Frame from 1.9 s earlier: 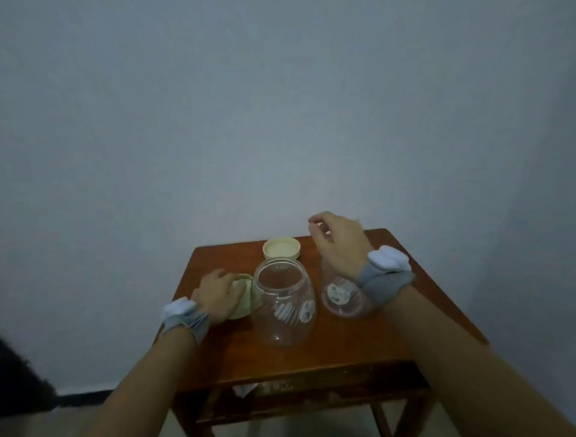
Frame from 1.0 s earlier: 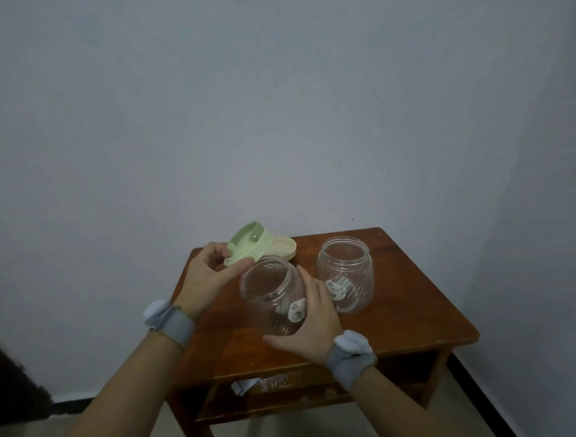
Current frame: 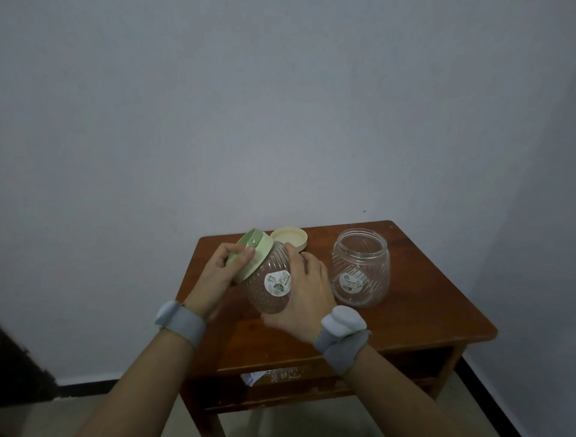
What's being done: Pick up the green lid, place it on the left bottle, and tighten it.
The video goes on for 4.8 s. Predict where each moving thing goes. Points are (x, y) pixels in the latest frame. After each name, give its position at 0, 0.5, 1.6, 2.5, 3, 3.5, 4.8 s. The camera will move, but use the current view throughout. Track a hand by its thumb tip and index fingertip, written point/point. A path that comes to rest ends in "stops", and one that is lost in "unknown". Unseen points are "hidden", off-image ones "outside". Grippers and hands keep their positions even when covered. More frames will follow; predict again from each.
green lid with handle: (252, 254) (249, 260) (248, 263) (248, 268) (248, 263) (240, 267) (244, 261)
left hand: (257, 255)/(252, 254) (255, 255)/(253, 248) (261, 271)/(252, 240) (263, 253)/(262, 240) (257, 236)/(239, 252) (264, 249)/(241, 245) (259, 252)/(249, 241)
right hand: (261, 315)/(288, 242) (263, 317)/(284, 244) (266, 320)/(282, 242) (266, 323)/(281, 242) (257, 321)/(287, 244) (254, 324)/(282, 245) (248, 321)/(277, 248)

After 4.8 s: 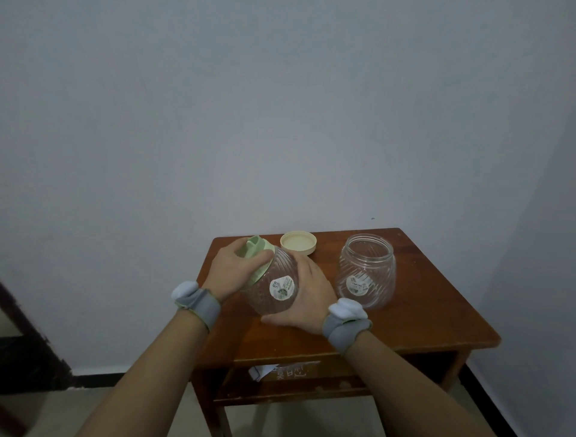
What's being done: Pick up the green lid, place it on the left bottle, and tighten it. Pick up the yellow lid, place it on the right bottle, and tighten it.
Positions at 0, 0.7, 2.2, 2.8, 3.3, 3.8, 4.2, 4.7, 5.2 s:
green lid with handle: (257, 259) (250, 252) (244, 256) stops
yellow lid with handle: (298, 242) (298, 242) (324, 273) (331, 251) (342, 232) (341, 241) (340, 241) (322, 242) (330, 237)
clear ribbed plastic bottle: (274, 282) (251, 290) (246, 288) stops
clear ribbed plastic bottle: (366, 272) (366, 272) (380, 260) (375, 258) (372, 259) (363, 263) (362, 263) (356, 264) (361, 261)
left hand: (273, 251)/(262, 241) (276, 257)/(251, 240) (302, 261)/(304, 255) (347, 262)/(325, 247) (351, 240)/(338, 227) (351, 249)/(336, 235) (344, 258)/(339, 238) (335, 245)/(323, 240) (334, 235)/(329, 232)
right hand: (260, 315)/(288, 249) (327, 277)/(389, 240) (354, 273)/(405, 256) (346, 277)/(402, 251) (349, 281)/(398, 246) (346, 287)/(374, 246) (343, 283)/(375, 245) (333, 297)/(392, 240) (342, 291)/(382, 246)

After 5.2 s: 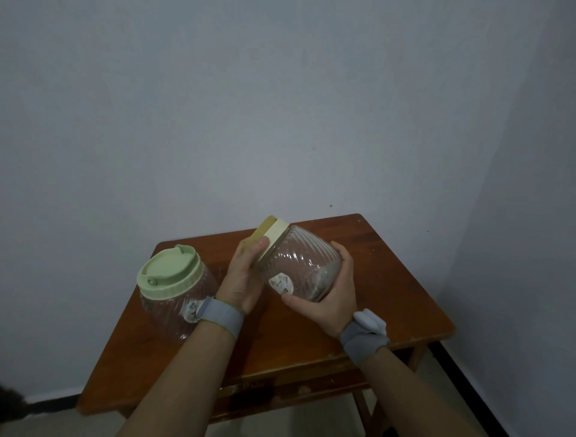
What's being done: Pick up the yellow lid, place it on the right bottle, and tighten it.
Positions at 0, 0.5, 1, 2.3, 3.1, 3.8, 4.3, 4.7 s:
yellow lid with handle: (267, 239) (271, 235) (265, 240) (266, 235) (264, 236) (253, 262) (259, 273) (274, 262)
clear ribbed plastic bottle: (302, 263) (304, 261) (298, 263) (301, 262) (300, 263) (296, 276) (303, 279) (318, 277)
left hand: (271, 236)/(272, 230) (280, 231)/(268, 235) (254, 221)/(258, 228) (273, 246)/(253, 241) (276, 233)/(260, 238) (251, 255)/(269, 241) (262, 219)/(289, 258) (277, 220)/(294, 238)
right hand: (283, 298)/(328, 242) (284, 297)/(331, 243) (282, 298)/(327, 241) (285, 294)/(331, 243) (283, 297)/(328, 245) (287, 299)/(321, 246) (295, 306)/(331, 235) (320, 267)/(317, 252)

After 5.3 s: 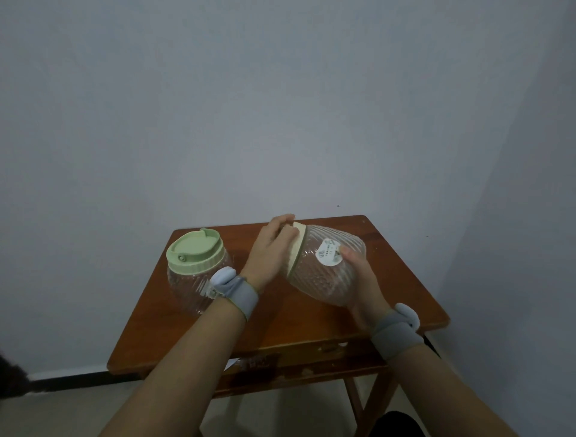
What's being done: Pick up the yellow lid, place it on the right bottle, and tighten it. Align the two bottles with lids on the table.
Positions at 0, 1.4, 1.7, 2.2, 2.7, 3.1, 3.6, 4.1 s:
green lid with handle: (195, 250) (195, 250) (195, 250) (195, 250) (195, 250) (195, 250) (202, 246) (232, 209)
yellow lid with handle: (293, 249) (279, 269) (281, 267) (282, 251) (294, 243) (308, 237) (312, 234) (300, 201)
clear ribbed plastic bottle: (200, 282) (200, 282) (200, 282) (200, 282) (200, 282) (200, 282) (212, 276) (238, 234)
clear ribbed plastic bottle: (329, 263) (322, 270) (319, 270) (317, 273) (317, 274) (320, 271) (313, 264) (300, 226)
left hand: (297, 222)/(302, 222) (274, 217)/(301, 255) (290, 232)/(304, 256) (294, 232)/(299, 235) (310, 240)/(304, 224) (286, 241)/(271, 219) (237, 283)/(181, 246) (256, 237)/(217, 210)
right hand: (331, 250)/(327, 243) (315, 287)/(348, 231) (318, 283)/(350, 231) (316, 298)/(338, 243) (308, 315)/(326, 247) (308, 305)/(338, 251) (292, 290)/(333, 253) (280, 240)/(319, 221)

